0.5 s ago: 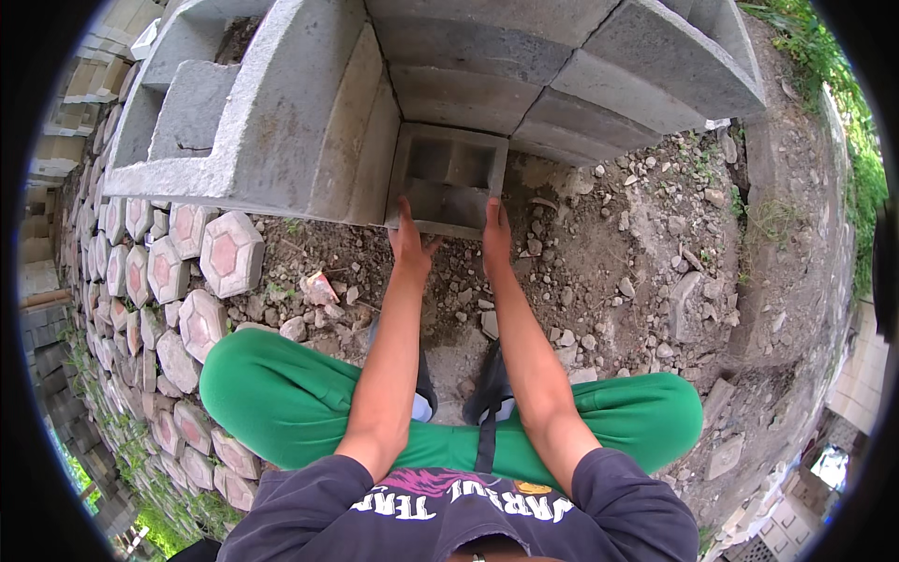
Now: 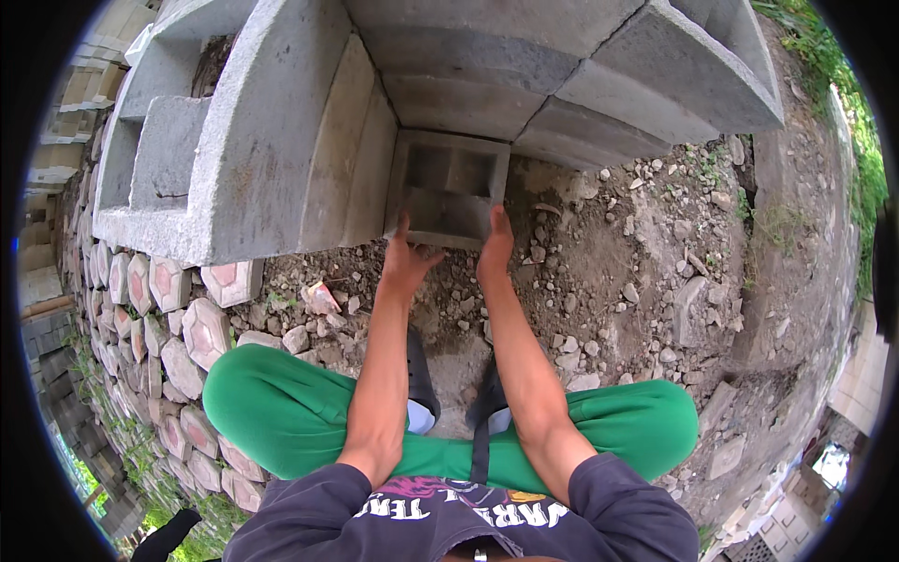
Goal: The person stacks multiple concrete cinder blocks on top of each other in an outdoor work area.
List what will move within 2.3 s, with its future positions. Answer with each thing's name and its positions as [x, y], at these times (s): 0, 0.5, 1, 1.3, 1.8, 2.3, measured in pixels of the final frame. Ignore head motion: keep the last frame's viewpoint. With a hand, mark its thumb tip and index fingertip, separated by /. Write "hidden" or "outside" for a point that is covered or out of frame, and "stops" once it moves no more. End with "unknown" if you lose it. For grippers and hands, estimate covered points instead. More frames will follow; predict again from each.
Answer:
left hand: [406, 214]/[418, 214] [407, 210]/[415, 213] [413, 216]/[412, 220] [428, 233]/[435, 239] [412, 521]/outside unknown
right hand: [498, 209]/[497, 202] [497, 206]/[496, 202] [497, 213]/[498, 207] [491, 232]/[498, 217] [659, 495]/[565, 535] unknown

